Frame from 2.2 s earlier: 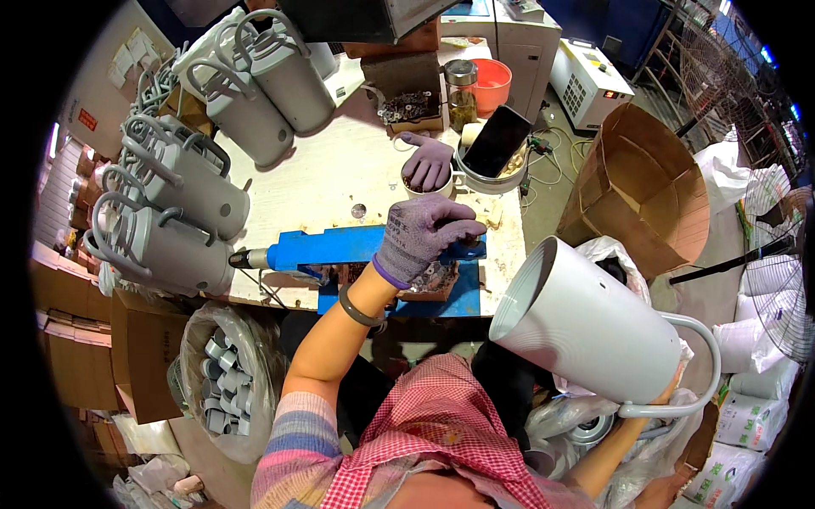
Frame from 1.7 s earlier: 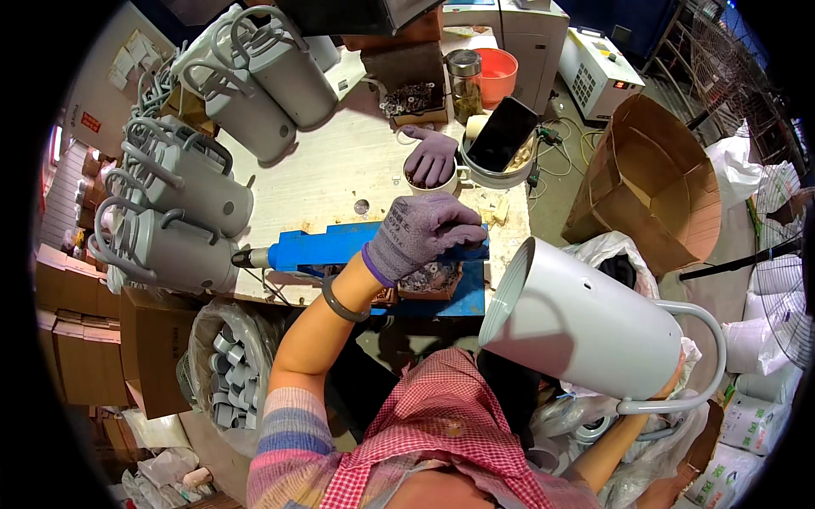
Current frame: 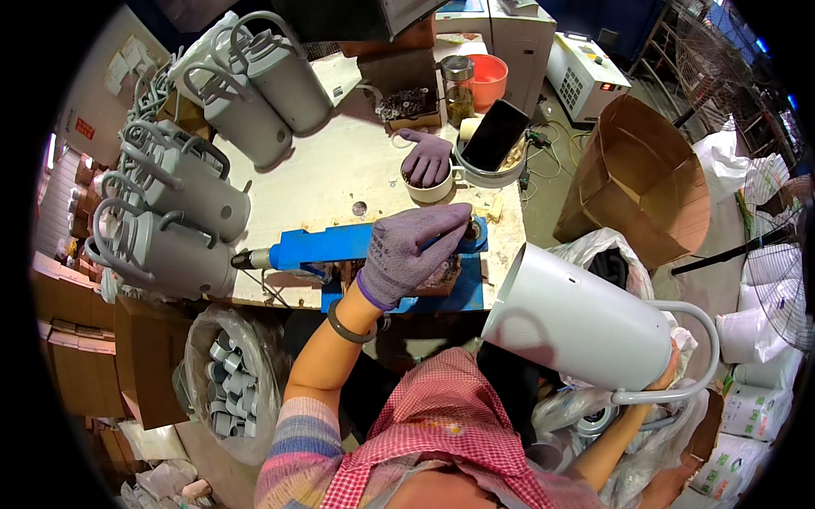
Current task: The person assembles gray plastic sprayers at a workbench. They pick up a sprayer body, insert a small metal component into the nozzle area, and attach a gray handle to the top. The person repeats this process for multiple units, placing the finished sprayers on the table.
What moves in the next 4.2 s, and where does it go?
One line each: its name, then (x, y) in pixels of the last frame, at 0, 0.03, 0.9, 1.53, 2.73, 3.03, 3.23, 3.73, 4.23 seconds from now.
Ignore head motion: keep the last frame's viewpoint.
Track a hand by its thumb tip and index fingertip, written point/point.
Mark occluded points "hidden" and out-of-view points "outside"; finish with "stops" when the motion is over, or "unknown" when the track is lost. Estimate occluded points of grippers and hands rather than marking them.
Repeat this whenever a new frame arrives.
light gray plastic body with loop handle: (579, 321) (580, 320) (533, 241) (420, 235) (405, 251) (384, 248) (366, 259) (370, 231) (390, 227)
dark gray curved side handle: hidden hidden hidden hidden hidden hidden (600, 276) (658, 363) (597, 360)
left hand: (451, 239)/(459, 227) (454, 234)/(462, 223) (424, 280)/(431, 277) (324, 270)/(319, 258) (334, 259)/(325, 246) (303, 274)/(291, 259) (293, 295)/(270, 281) (278, 270)/(273, 246) (293, 248)/(303, 245)
right hand: (676, 355)/(665, 337) (676, 354)/(664, 337) (668, 240)/(654, 225) (545, 225)/(541, 208) (610, 293)/(611, 301) (576, 282)/(599, 282) (598, 290)/(607, 287) (630, 357)/(640, 354) (592, 365)/(603, 358)

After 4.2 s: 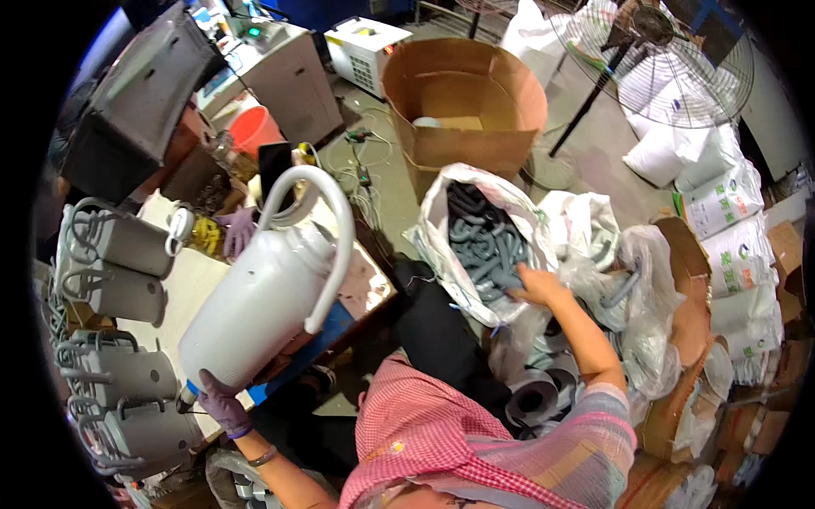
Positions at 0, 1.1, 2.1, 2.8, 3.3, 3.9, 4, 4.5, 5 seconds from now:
light gray plastic body with loop handle: (252, 309) (244, 323) (224, 335) (232, 331) (363, 278) (377, 257) (381, 258) (371, 260) (380, 264)
dark gray curved side handle: (512, 282) (168, 279) (197, 300) (182, 303) (359, 204) (408, 205) (413, 203) (405, 203) (412, 208)
left hand: (199, 376)/(208, 367) (216, 364)/(223, 359) (228, 362)/(233, 359) (239, 381)/(229, 366) (272, 343)/(271, 345) (260, 278)/(260, 265) (263, 274)/(264, 263) (267, 281)/(266, 263) (294, 332)/(289, 328)
right hand: (508, 291)/(517, 276) (182, 273)/(176, 256) (208, 296)/(196, 279) (186, 321)/(192, 285) (366, 213)/(378, 194) (414, 221)/(422, 199) (418, 221)/(425, 200) (411, 220)/(416, 199) (420, 228)/(427, 206)

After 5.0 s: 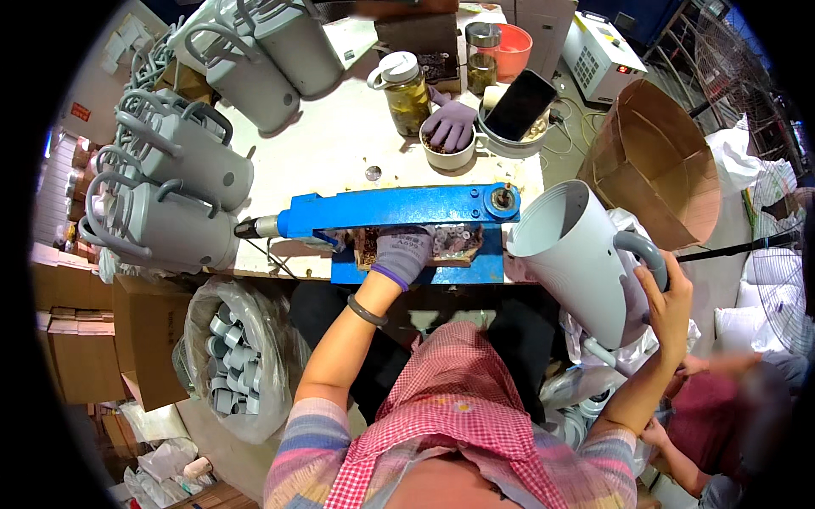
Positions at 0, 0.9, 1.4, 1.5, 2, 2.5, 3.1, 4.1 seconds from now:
light gray plastic body with loop handle: (583, 263) (583, 263) (587, 244) (586, 244) (585, 249) (564, 210) (540, 214) (512, 198)
dark gray curved side handle: (643, 248) (641, 253) (641, 229) (641, 229) (639, 232) (577, 159) (543, 167) (553, 189)
left hand: (426, 241)/(422, 234) (491, 196)/(507, 181) (498, 199)/(507, 184) (498, 199)/(505, 183) (501, 195)/(505, 183) (462, 195)/(474, 191) (477, 198)/(479, 208) (489, 208)/(492, 206)
right hand: (640, 268)/(651, 256) (639, 270)/(649, 258) (637, 251)/(650, 238) (636, 251)/(649, 238) (635, 251)/(648, 242) (578, 171)/(607, 170) (547, 171)/(580, 166) (548, 205)/(582, 183)

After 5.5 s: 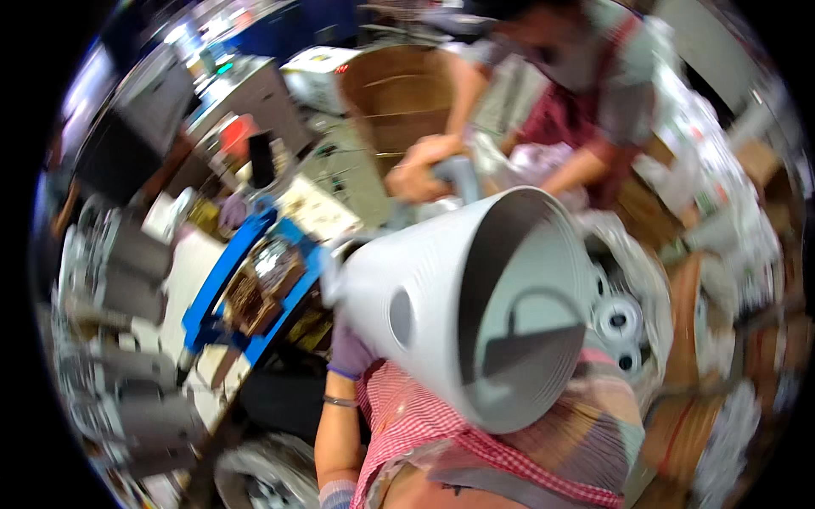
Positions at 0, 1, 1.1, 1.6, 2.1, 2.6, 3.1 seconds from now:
light gray plastic body with loop handle: (452, 295) (323, 381) (328, 381) (255, 383) (137, 449) hidden (163, 460)
dark gray curved side handle: (458, 172) (231, 361) (248, 358) (186, 350) (112, 439) hidden hidden
round gray base cap: hidden (570, 260) (507, 270) (257, 285) (129, 311) hidden hidden
left hand: (350, 309)/(371, 297) (274, 443)/(265, 426) (273, 443)/(264, 426) (237, 446)/(235, 427) unknown
right hand: (443, 175)/(432, 193) (590, 254)/(584, 238) (536, 243)/(524, 224) (307, 335)/(257, 289) (172, 262)/(176, 316) (198, 471)/(217, 479) (221, 404)/(233, 402)

